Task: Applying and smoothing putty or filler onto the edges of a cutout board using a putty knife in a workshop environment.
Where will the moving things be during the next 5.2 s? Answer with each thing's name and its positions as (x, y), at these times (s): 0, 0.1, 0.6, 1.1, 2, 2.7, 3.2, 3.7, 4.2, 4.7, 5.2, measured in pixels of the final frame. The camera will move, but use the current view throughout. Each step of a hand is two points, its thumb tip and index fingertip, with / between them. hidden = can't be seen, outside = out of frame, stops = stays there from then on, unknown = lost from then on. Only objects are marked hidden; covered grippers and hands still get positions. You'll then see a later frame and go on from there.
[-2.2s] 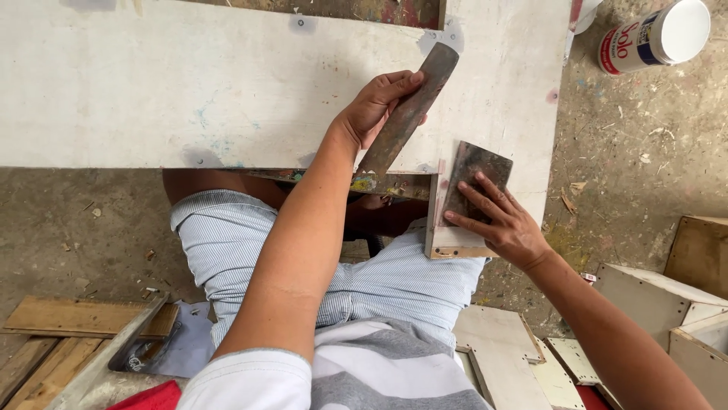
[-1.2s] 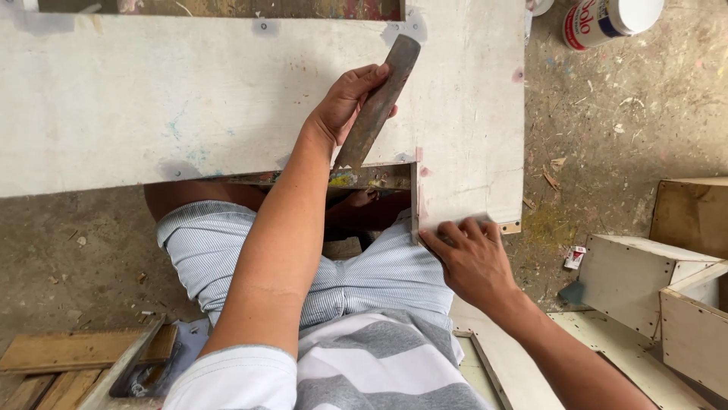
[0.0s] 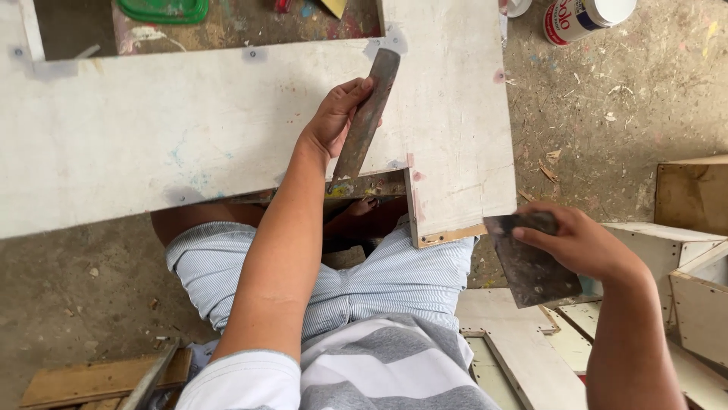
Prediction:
long narrow metal putty blade: (366, 114) (365, 118) (428, 191) (402, 191) (453, 241) (382, 171) (340, 130) (383, 143) (386, 202) (478, 178) (575, 203)
wide rectangular dark metal scraper: (532, 260) (538, 262) (505, 204) (451, 214) (508, 203) (416, 184) (413, 203) (427, 203) (494, 163) (517, 233) (534, 248)
left hand: (372, 82)/(375, 94) (372, 83)/(376, 94) (412, 150)/(406, 150) (386, 155)/(375, 170) (441, 201)/(435, 200) (344, 139)/(345, 141) (307, 131)/(314, 126) (390, 161)/(389, 133) (374, 156)/(365, 186) (470, 126)/(437, 170) (582, 173)/(547, 196)
right hand: (514, 232)/(512, 223) (533, 238)/(527, 236) (523, 194)/(521, 163) (452, 199)/(433, 160) (506, 139)/(493, 164) (448, 159)/(418, 177) (422, 182)/(433, 167) (435, 179)/(445, 162) (531, 152)/(533, 130) (538, 218)/(515, 196) (595, 225)/(606, 192)

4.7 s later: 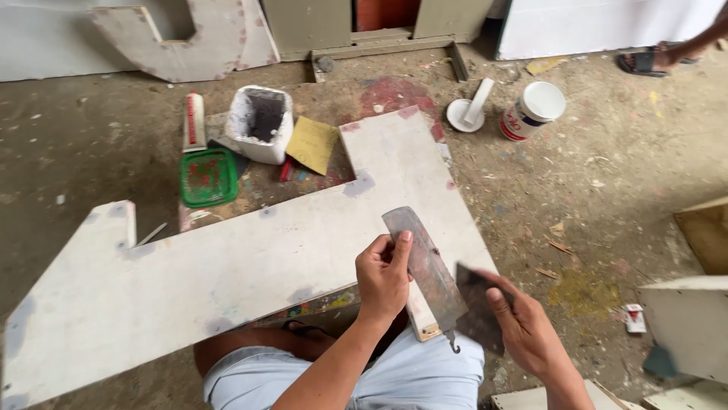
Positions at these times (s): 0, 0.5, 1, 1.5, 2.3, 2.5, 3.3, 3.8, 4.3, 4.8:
long narrow metal putty blade: (425, 269) (515, 273) (399, 296) (234, 344) (329, 322) (488, 333) (548, 301) (548, 308) (448, 307) (445, 308)
wide rectangular dark metal scraper: (482, 307) (531, 321) (562, 330) (567, 323) (585, 325) (566, 329) (620, 326) (655, 345) (571, 354) (585, 355)
left hand: (407, 234)/(396, 268) (509, 249)/(493, 272) (384, 264)/(385, 281) (215, 316)/(221, 318) (323, 293)/(328, 291) (486, 296)/(490, 302) (542, 263)/(540, 278) (546, 271)/(541, 287) (446, 268)/(449, 278) (448, 272)/(449, 289)
right hand: (491, 291)/(474, 276) (556, 289)/(555, 258) (580, 308)/(572, 313) (587, 295)/(577, 299) (581, 290)/(554, 282) (565, 289)/(535, 280) (622, 339)/(628, 328) (665, 345)/(668, 330) (589, 335)/(584, 337) (598, 341)/(605, 346)

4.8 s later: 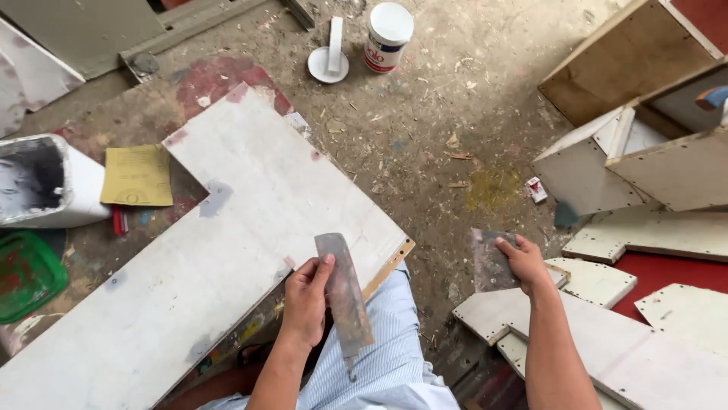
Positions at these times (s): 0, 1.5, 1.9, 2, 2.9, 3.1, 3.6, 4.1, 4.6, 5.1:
long narrow metal putty blade: (344, 296) outside outside outside outside (199, 355) (225, 341) (214, 342) (224, 349) (205, 348)
wide rectangular dark metal scraper: (496, 261) (394, 229) (405, 241) (402, 242) (392, 219) (340, 252) (266, 316) (273, 340) (261, 289) (284, 354)
white number-one cutout board: (146, 328) (144, 339) (129, 348) (129, 347) (124, 309) stops
left hand: (332, 260)/(342, 274) outside outside outside outside (161, 351)/(184, 339) (201, 321)/(223, 332) (186, 321)/(215, 334) (197, 324)/(227, 338) (173, 324)/(206, 345)
right hand: (500, 245)/(509, 244) (389, 206)/(391, 209) (397, 217)/(393, 217) (395, 216)/(390, 214) (396, 197)/(387, 190) (334, 243)/(335, 230) (250, 332)/(255, 297) (263, 359)/(263, 324) (245, 304)/(251, 268) (280, 369)/(273, 340)

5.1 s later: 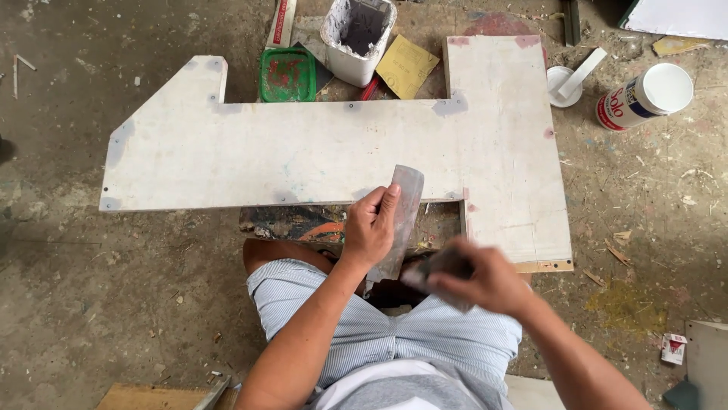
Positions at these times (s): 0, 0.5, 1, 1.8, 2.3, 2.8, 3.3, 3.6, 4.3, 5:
long narrow metal putty blade: (396, 224) (399, 227) (396, 229) (393, 271) (397, 265) (390, 223) (403, 257) (392, 238) (395, 229) (387, 230)
wide rectangular dark metal scraper: (440, 277) (423, 289) (424, 294) (439, 237) (456, 228) (452, 275) (487, 191) (485, 209) (447, 247) (433, 256)
left hand: (393, 190)/(395, 223) (397, 191)/(394, 228) (389, 187)/(389, 222) (415, 227)/(437, 236) (431, 219)/(447, 234) (368, 185)/(389, 213) (403, 216)/(399, 250) (366, 202)/(379, 206) (384, 196)/(379, 219) (382, 197)/(373, 219)
right hand: (431, 284)/(436, 260) (417, 300)/(419, 278) (420, 306)/(419, 283) (427, 221)/(446, 209) (446, 218)/(462, 211) (445, 266)/(452, 254) (503, 190)/(510, 190) (478, 215)/(494, 210) (427, 256)/(433, 222) (412, 262)/(404, 252)

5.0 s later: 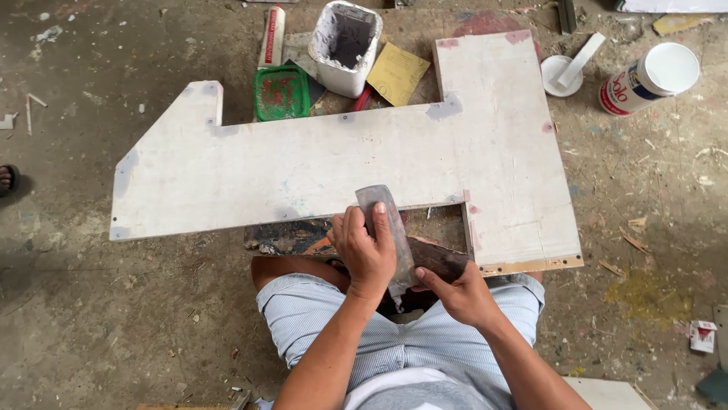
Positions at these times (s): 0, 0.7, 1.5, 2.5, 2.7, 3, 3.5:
long narrow metal putty blade: (388, 239) (390, 238) (413, 235) (375, 233) (368, 229) stops
wide rectangular dark metal scraper: (436, 262) (433, 266) (412, 293) (435, 267) (439, 282) (446, 286) (474, 227)
left hand: (380, 206)/(373, 229) (384, 205)/(376, 228) (418, 211)/(402, 227) (344, 203)/(359, 221) (336, 202)/(352, 221) (331, 194)/(349, 210) (332, 196)/(349, 212)
right hand: (415, 269)/(406, 260) (416, 273)/(408, 271) (409, 289)/(414, 295) (433, 265)/(419, 232) (437, 275)/(418, 247) (449, 276)/(426, 251) (514, 230)/(494, 215)

